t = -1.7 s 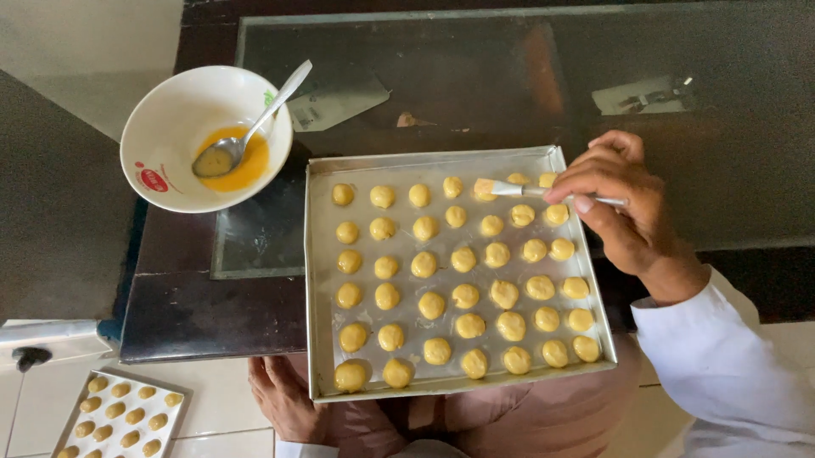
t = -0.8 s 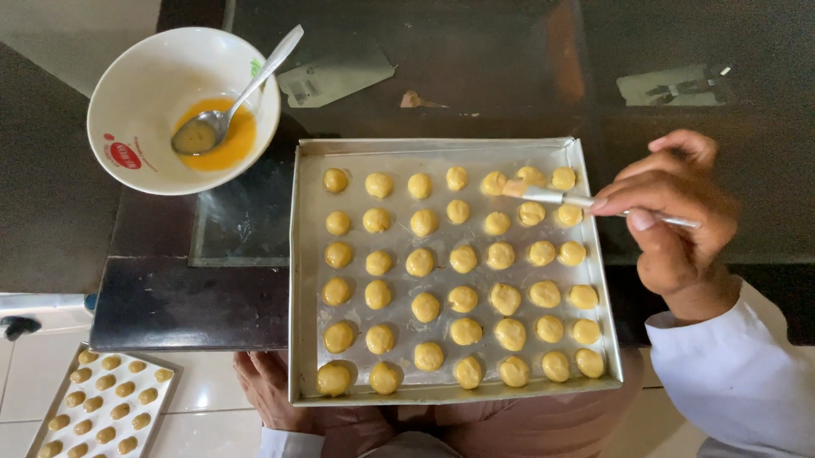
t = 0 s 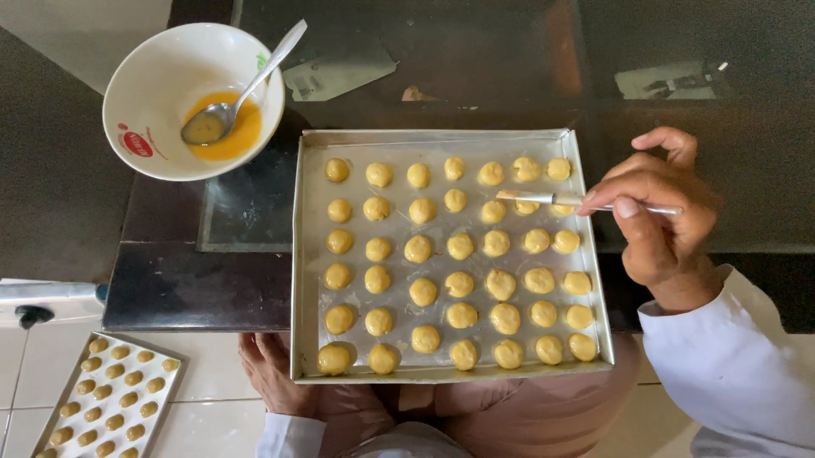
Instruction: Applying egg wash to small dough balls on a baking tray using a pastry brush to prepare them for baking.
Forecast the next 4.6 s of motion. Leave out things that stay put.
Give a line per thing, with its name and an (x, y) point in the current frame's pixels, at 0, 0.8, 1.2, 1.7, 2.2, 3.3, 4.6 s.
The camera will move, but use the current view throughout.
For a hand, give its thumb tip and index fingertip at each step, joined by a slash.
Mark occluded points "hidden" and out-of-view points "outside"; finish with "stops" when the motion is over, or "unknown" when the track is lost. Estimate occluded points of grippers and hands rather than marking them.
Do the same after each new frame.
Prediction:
pastry brush with clear handle: (587, 202) (581, 209) (580, 185) (574, 230) (596, 223) (611, 252) (562, 408)
right hand: (616, 199)/(590, 210) (635, 191)/(611, 196) (618, 153)/(597, 175) (603, 232)/(587, 238) (637, 216)/(607, 227) (661, 238)/(640, 237) (579, 437)/(563, 412)

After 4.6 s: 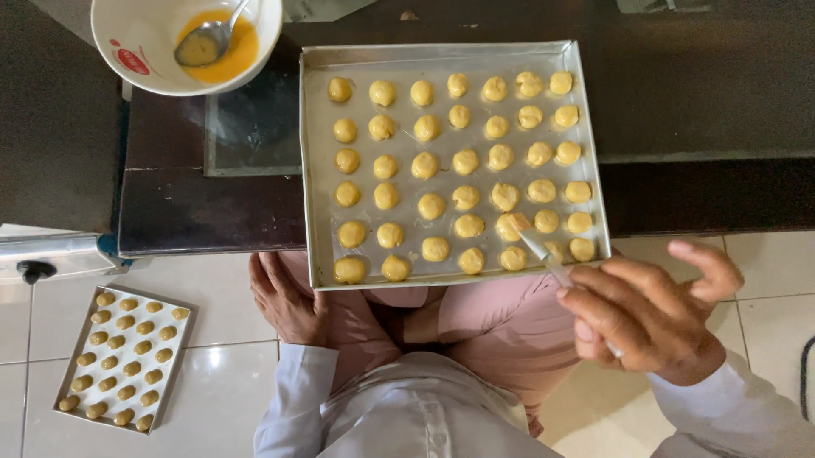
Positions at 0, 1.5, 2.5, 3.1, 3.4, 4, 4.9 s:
pastry brush with clear handle: (565, 285) (608, 280) (646, 308) (692, 182) (387, 43) outside (604, 62)
right hand: (582, 306)/(566, 289) (642, 275)/(629, 274) (696, 342)/(652, 321) (775, 171)/(746, 161) (413, 75)/(381, 46) outside (638, 51)/(611, 70)

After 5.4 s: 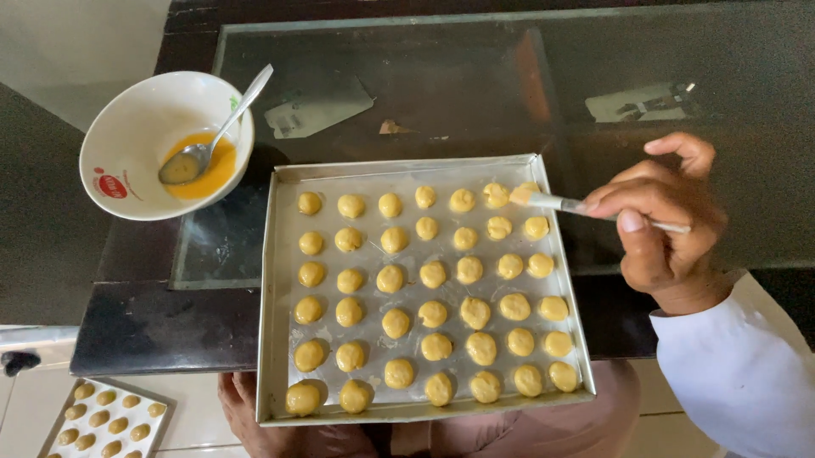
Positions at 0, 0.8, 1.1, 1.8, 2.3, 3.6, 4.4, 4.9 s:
pastry brush with clear handle: (599, 211) (599, 226) (599, 217) (600, 248) (579, 188) (609, 270) (611, 239) (621, 268)
right hand: (614, 210)/(593, 222) (610, 222)/(589, 233) (615, 213)/(590, 224) (625, 240)/(599, 252) (618, 151)/(599, 171) (638, 257)/(613, 268) (641, 217)/(636, 226) (660, 248)/(648, 254)

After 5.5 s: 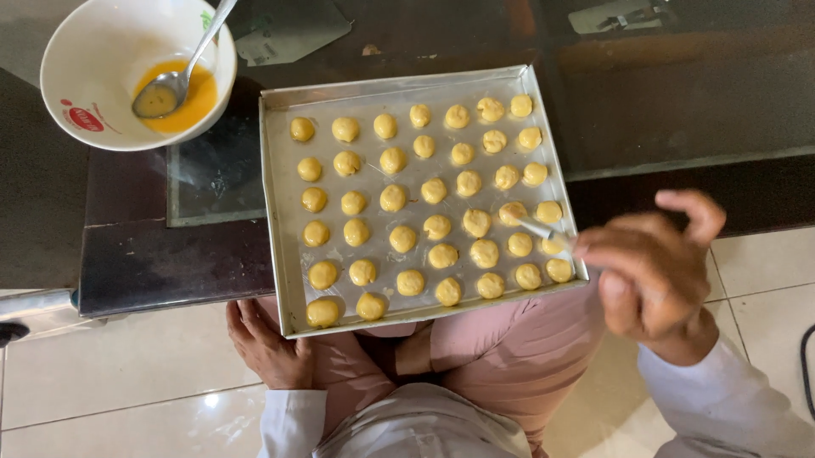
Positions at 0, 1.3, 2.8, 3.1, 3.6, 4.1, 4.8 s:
pastry brush with clear handle: (573, 246) (601, 336) (612, 261) (624, 317) (638, 295) (231, 71) (291, 37)
right hand: (608, 265)/(582, 252) (623, 347)/(601, 340) (660, 230)/(638, 249) (666, 323)/(646, 311) (680, 302)/(636, 288) (245, 84)/(226, 67) outside/(306, 21)

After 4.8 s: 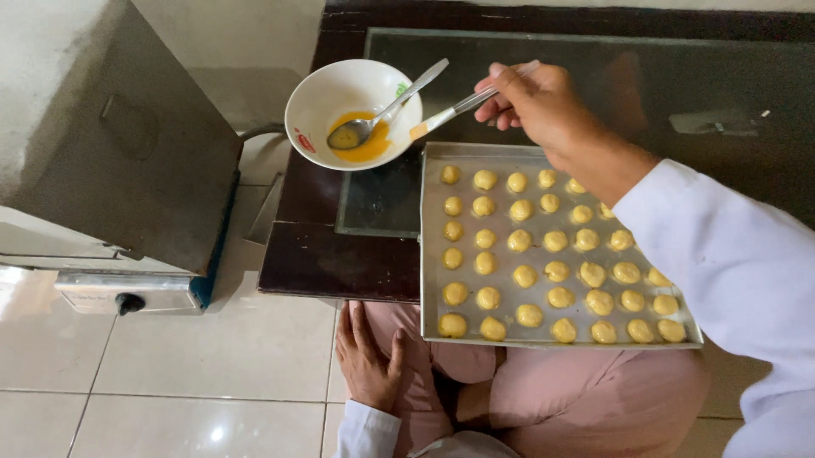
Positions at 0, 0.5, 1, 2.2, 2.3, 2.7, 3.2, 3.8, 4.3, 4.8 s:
pastry brush with clear handle: (471, 102) (717, 178) (720, 200) (715, 265) (723, 258) (723, 281) (721, 311) (730, 308) (728, 344) (759, 326)
right hand: (500, 72)/(485, 92) (743, 182)/(720, 167) (709, 203)/(697, 192) (728, 267)/(707, 263) (737, 266)/(714, 263) (736, 285)/(717, 281) (734, 317)/(710, 310) (750, 319)/(727, 312) (746, 357)/(727, 347) (796, 319)/(769, 322)

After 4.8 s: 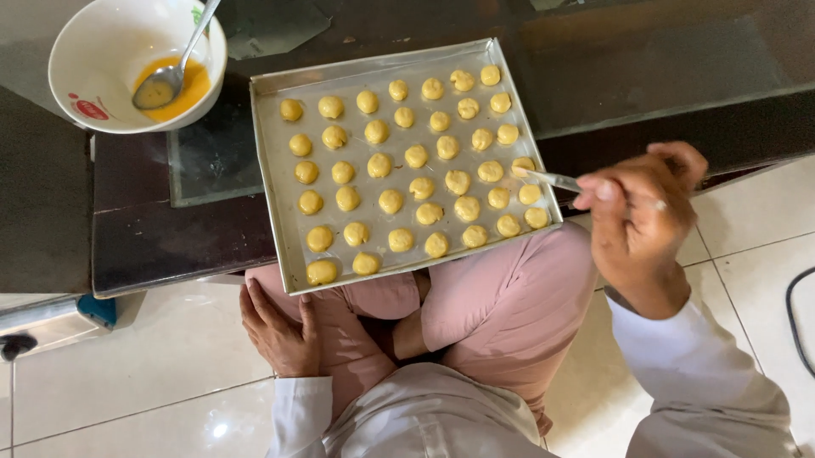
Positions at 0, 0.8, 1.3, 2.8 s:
pastry brush with clear handle: (587, 188) (606, 249) (611, 265) (568, 98)
left hand: (307, 296)/(251, 282) (307, 298)/(252, 284) (280, 305)/(273, 285) (276, 291)/(297, 262)
right hand: (611, 171)/(596, 182) (617, 251)/(604, 257) (630, 267)/(609, 268) (621, 105)/(598, 95)

